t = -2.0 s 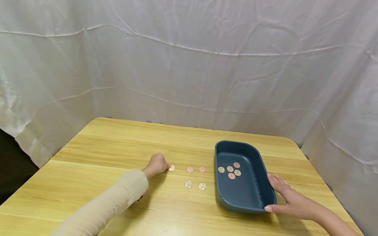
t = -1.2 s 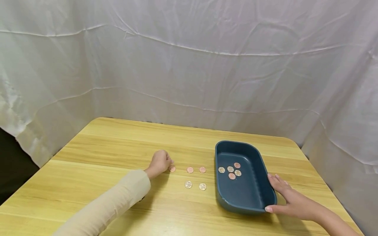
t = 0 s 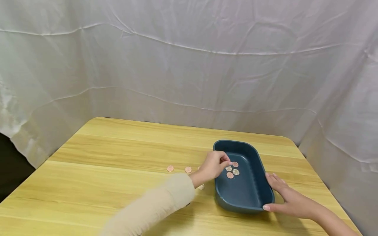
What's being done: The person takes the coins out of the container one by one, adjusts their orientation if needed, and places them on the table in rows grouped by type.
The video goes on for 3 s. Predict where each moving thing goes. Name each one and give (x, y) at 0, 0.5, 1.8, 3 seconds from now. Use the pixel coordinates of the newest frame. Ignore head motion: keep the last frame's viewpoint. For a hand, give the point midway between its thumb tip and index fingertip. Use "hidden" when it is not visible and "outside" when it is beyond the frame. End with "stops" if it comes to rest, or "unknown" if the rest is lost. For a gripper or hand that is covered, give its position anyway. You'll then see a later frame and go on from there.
left hand: (232, 164) (232, 173) (236, 171) (233, 167)

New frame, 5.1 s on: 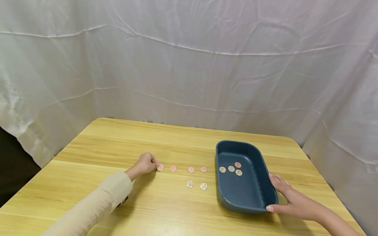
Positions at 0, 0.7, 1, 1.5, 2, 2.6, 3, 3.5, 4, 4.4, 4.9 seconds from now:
left hand: (158, 167) (156, 168) (156, 165) (176, 155) (196, 157) (224, 161) (234, 161) (231, 166) (231, 167) (235, 167) (237, 169)

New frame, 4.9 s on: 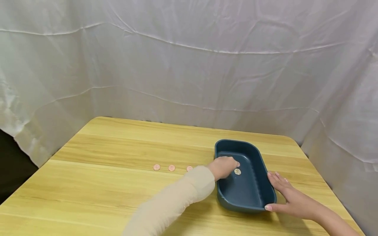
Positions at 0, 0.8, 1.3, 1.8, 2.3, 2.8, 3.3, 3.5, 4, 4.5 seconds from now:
gold coin: hidden (236, 182) (226, 177) (201, 173) (179, 176) (170, 180) (171, 183) stops
left hand: (235, 169) (236, 179) (226, 175) (199, 171) (178, 174) (168, 180) (167, 183) (167, 183) (177, 173) (211, 169)

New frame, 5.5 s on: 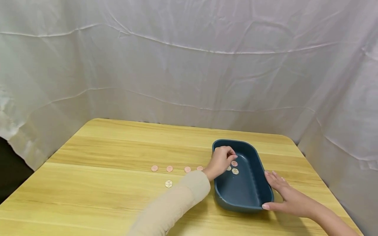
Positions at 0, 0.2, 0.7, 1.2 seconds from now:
left hand: (237, 156) (236, 157) (230, 166) (230, 166)

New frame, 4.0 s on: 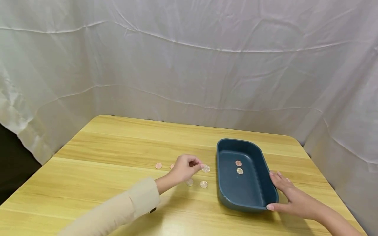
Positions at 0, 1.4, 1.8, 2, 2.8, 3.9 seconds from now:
gold coin: (206, 168) (157, 179) stops
left hand: (204, 167) (155, 179) (153, 181) (153, 182) (181, 162) (233, 159)

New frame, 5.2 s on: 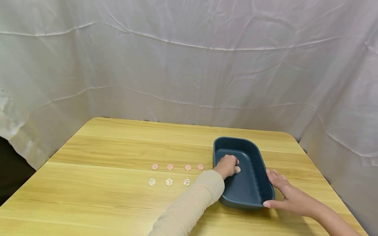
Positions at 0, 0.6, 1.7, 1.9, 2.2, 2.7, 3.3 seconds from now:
gold coin: (237, 169) (239, 174) (247, 182) (246, 183) (245, 185) (244, 181) hidden
left hand: (239, 167) (239, 173) (247, 181) (247, 184) (245, 181) (245, 178) unknown

